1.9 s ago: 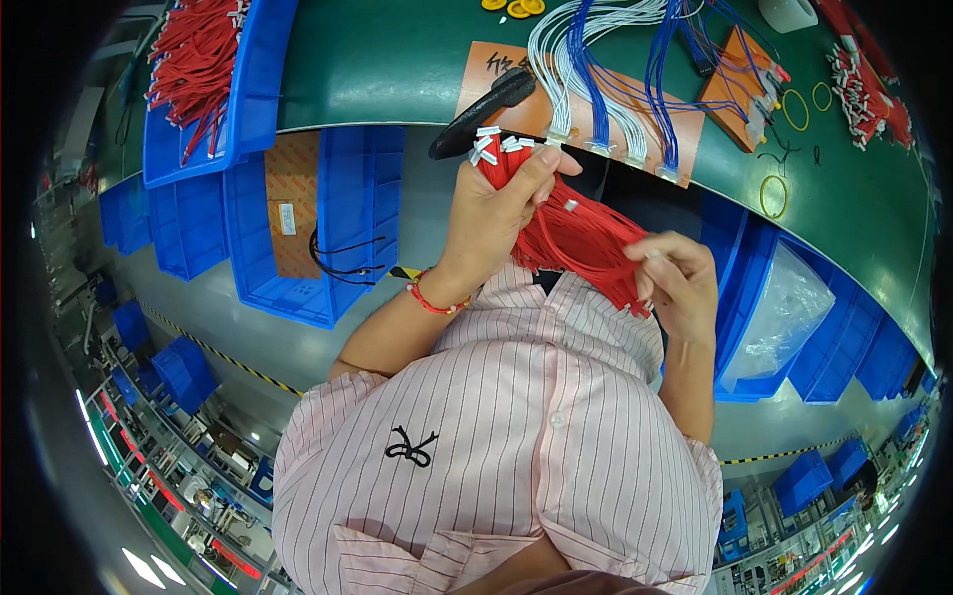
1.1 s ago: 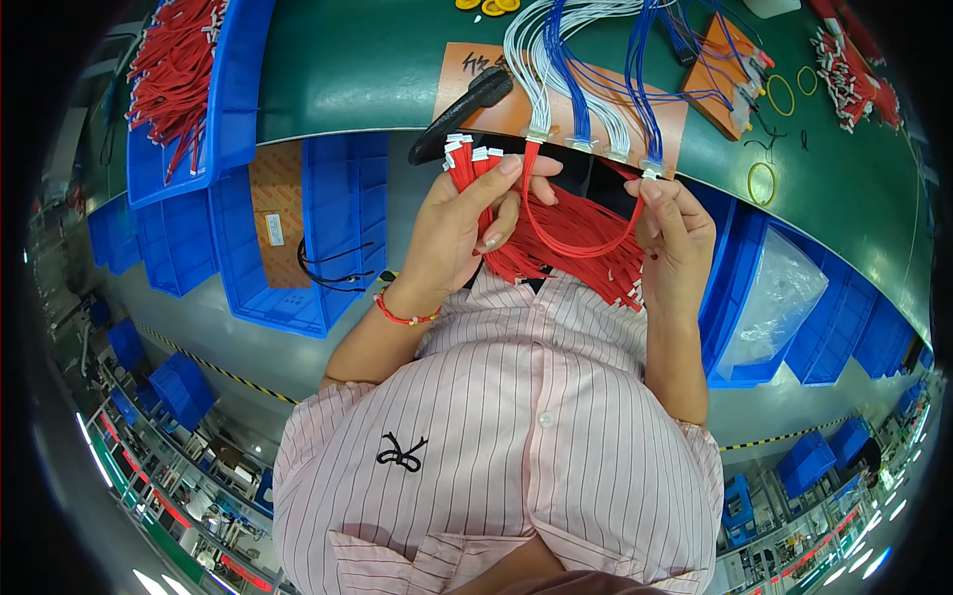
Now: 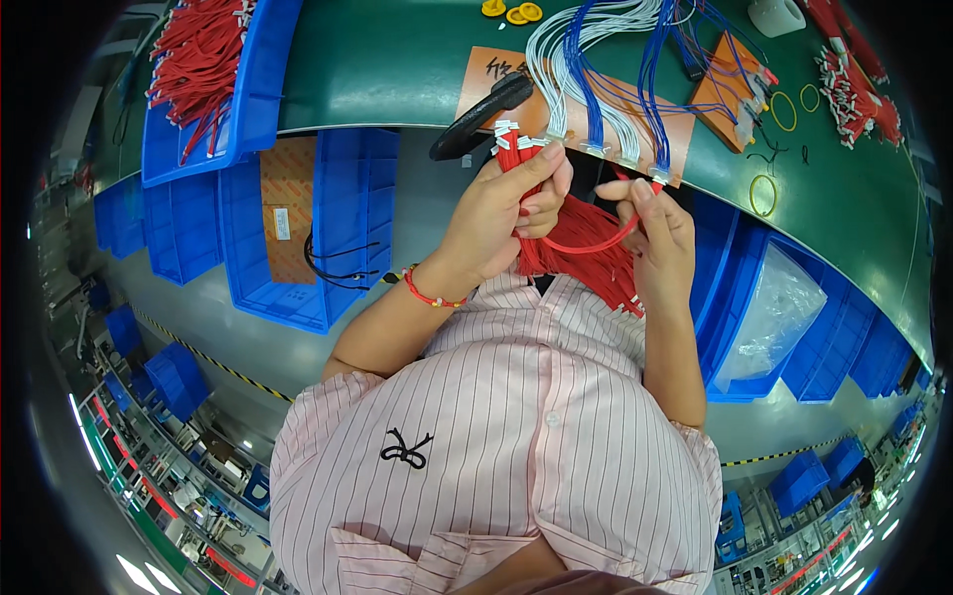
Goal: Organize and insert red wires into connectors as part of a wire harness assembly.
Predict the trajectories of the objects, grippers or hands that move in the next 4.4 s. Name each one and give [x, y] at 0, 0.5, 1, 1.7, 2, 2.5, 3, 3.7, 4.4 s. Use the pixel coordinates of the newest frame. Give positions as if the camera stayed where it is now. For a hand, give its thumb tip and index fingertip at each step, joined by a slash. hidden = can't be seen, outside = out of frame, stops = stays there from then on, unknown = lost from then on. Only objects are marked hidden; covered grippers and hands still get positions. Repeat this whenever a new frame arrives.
bundle of red wires with white connectors: [529, 223] [526, 247] [532, 238] [519, 219] [520, 218] [505, 230] [516, 224] [531, 291] [516, 219]
red wire with white connectors: [584, 250] [566, 304] hidden hidden hidden hidden hidden hidden hidden
red wire with white connectors: hidden hidden [600, 245] [603, 248] [587, 266] [589, 261] [591, 264] [567, 336] hidden
red wire with white connectors: hidden hidden hidden hidden hidden hidden hidden [600, 229] [596, 250]
left hand: [551, 150]/[562, 194] [557, 186]/[589, 184] [557, 173]/[582, 176] [548, 149]/[568, 179] [546, 148]/[569, 176] [526, 158]/[568, 172] [542, 147]/[579, 169] [557, 222]/[560, 270] [546, 153]/[565, 181]
right hand: [644, 187]/[606, 192] [626, 258]/[583, 268] [586, 281]/[584, 259] [687, 267]/[671, 253] [657, 228]/[631, 219] [658, 189]/[626, 189] [650, 201]/[622, 187] [589, 203]/[584, 207] [641, 268]/[639, 255]

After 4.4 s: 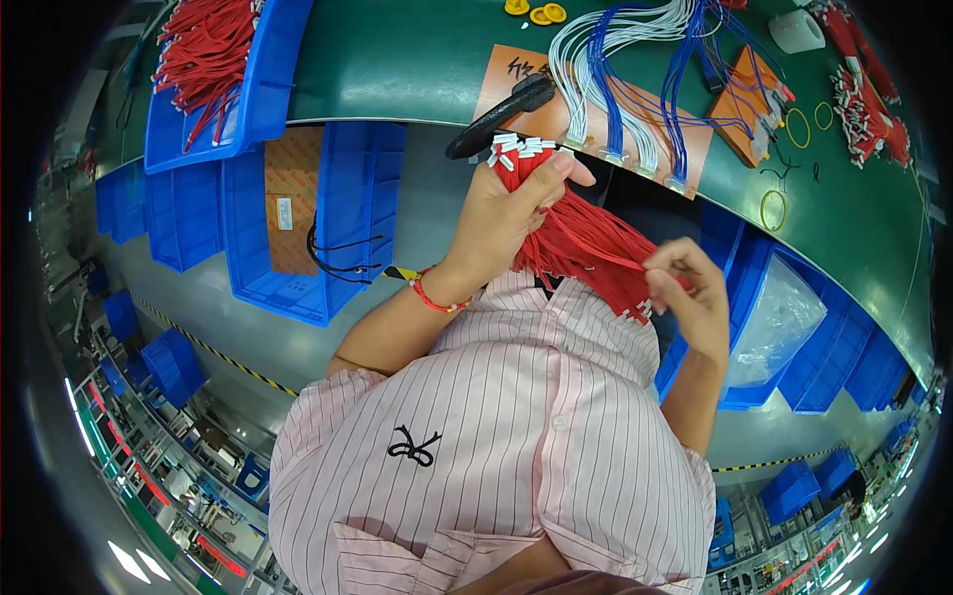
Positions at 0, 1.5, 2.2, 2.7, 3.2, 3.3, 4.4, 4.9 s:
bundle of red wires with white connectors: [530, 220] [519, 226] [547, 298] [527, 255] [536, 252] [537, 251] [538, 226] [528, 237]
red wire with white connectors: [608, 256] [606, 264] [569, 340] hidden hidden hidden hidden hidden
red wire with white connectors: hidden hidden hidden [614, 233] [605, 242] [606, 242] [603, 257] [600, 265]
red wire with white connectors: hidden hidden hidden hidden [622, 243] [620, 245] [698, 221] [702, 216]
left hand: [565, 156]/[581, 185] [548, 161]/[583, 175] [576, 238]/[550, 286] [560, 202]/[578, 190] [568, 190]/[587, 196] [568, 188]/[585, 203] [561, 148]/[586, 171] [545, 162]/[584, 170]
right hand: [650, 276]/[649, 262] [685, 200]/[644, 187] [586, 199]/[586, 199] [614, 209]/[613, 207] [587, 220]/[586, 215] [587, 221]/[587, 221] [668, 210]/[651, 204] [677, 204]/[653, 200]

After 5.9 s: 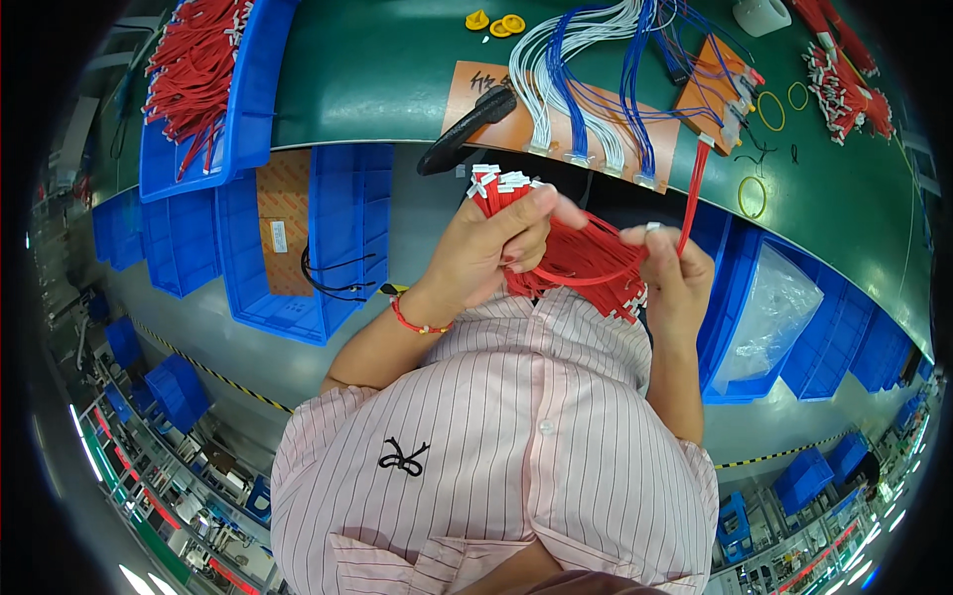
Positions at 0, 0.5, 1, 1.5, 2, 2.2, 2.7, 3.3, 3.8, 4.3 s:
bundle of red wires with white connectors: [518, 256] [517, 265] [512, 237] [516, 235] [500, 250] [499, 249] [515, 233] [517, 267] [419, 325] [107, 164]
red wire with white connectors: [588, 281] [552, 309] hidden hidden hidden hidden hidden hidden hidden hidden
red wire with white connectors: [682, 245] [595, 249] [611, 246] [584, 263] [586, 271] [585, 271] [589, 268] [577, 292] hidden hidden
left hand: [546, 188]/[579, 218] [544, 190]/[582, 191] [536, 166]/[554, 190] [530, 157]/[561, 174] [512, 172]/[554, 179] [514, 168]/[554, 176] [538, 155]/[572, 180] [522, 179]/[539, 229] [296, 347]/[361, 360] [99, 171]/[114, 143]
right hand: [646, 234]/[623, 235] [575, 259]/[562, 265] [682, 258]/[663, 243] [641, 208]/[624, 206] [647, 201]/[625, 214] [647, 202]/[623, 210] [656, 199]/[621, 193] [615, 244]/[588, 229] [540, 261]/[550, 196] [526, 274]/[532, 228]

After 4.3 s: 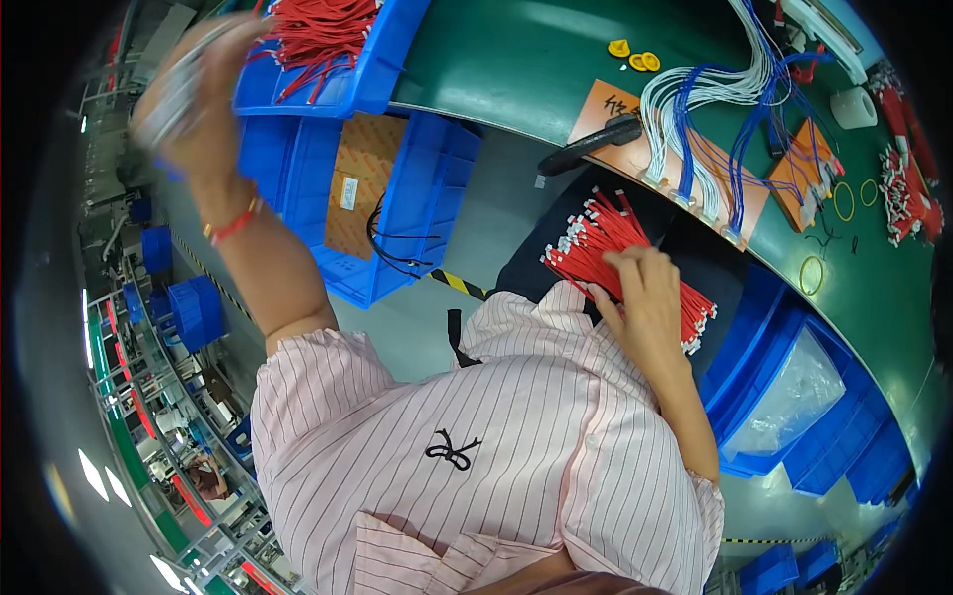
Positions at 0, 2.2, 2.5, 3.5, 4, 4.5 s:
red wire with white connectors: hidden [642, 286] [635, 277] [636, 315] [694, 302] [712, 300]
left hand: [215, 54]/[234, 36] [601, 272]/[601, 267] [600, 301]/[598, 299] [592, 301]/[600, 286] [623, 299]/[639, 281] [630, 296]/[639, 268]
right hand: [595, 294]/[613, 252] [644, 249]/[632, 250] [636, 222]/[631, 221] [712, 271]/[687, 278] [672, 295]/[675, 287] [736, 301]/[741, 292]

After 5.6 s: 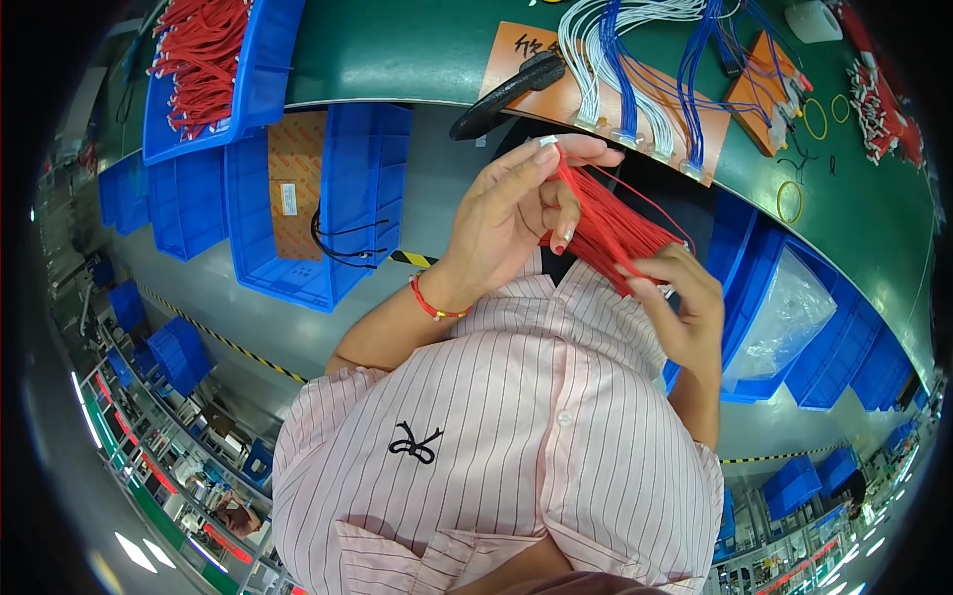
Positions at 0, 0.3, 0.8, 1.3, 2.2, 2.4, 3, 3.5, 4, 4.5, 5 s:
red wire with white connectors: [603, 231] [628, 207] [602, 262] [586, 258] [603, 243] [602, 246] [611, 259] [612, 255] [533, 252] [519, 258] [532, 219]
red wire with white connectors: hidden hidden hidden hidden hidden hidden hidden hidden hidden [574, 260] [634, 237]
left hand: [548, 148]/[600, 147] [511, 143]/[571, 144] [529, 136]/[592, 139] [571, 138]/[587, 157] [561, 134]/[589, 151] [546, 151]/[575, 168] [562, 146]/[596, 165] [586, 121]/[620, 159] [497, 159]/[507, 199] [544, 192]/[578, 195] [570, 145]/[601, 164]
right hand: [633, 289]/[633, 269] [740, 268]/[714, 269] [691, 228]/[674, 212] [675, 217]/[641, 202] [693, 189]/[665, 178] [689, 188]/[662, 180] [702, 190]/[672, 178] [706, 192]/[658, 180] [598, 218]/[580, 226] [557, 254]/[568, 248] [708, 263]/[693, 249]

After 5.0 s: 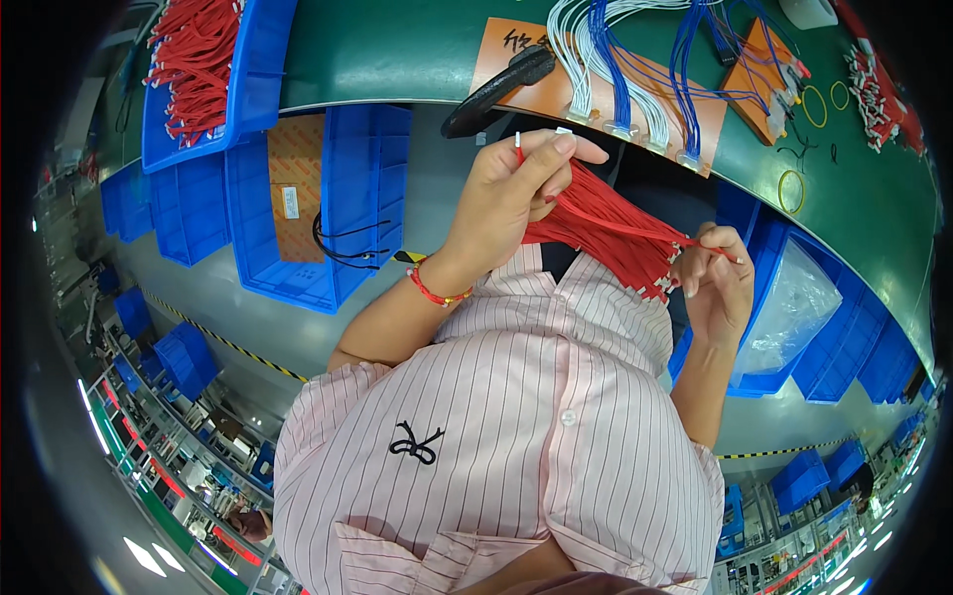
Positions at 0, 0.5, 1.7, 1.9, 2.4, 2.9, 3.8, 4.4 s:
red wire with white connectors: [529, 216] [535, 205] [545, 194] [542, 194] [550, 314] [551, 239] [530, 201] [533, 192]
red wire with white connectors: [633, 231] [604, 243] [615, 243] [617, 242] [583, 329] [560, 247] [536, 205] [538, 198]
red wire with white connectors: hidden hidden hidden hidden [617, 257] [629, 234] [616, 230] [606, 241]
red wire with white connectors: hidden hidden hidden hidden hidden hidden [716, 239] [694, 186]
left hand: [564, 140]/[597, 158] [570, 128]/[596, 159] [582, 115]/[619, 160] [587, 117]/[620, 165] [585, 253]/[565, 306] [586, 181]/[615, 166] [568, 134]/[591, 159] [568, 124]/[597, 148]
right hand: [708, 256]/[693, 242] [675, 197]/[645, 189] [586, 243]/[582, 227] [567, 223]/[575, 204] [605, 227]/[605, 224] [607, 223]/[627, 221] [714, 234]/[687, 212] [686, 181]/[654, 184]

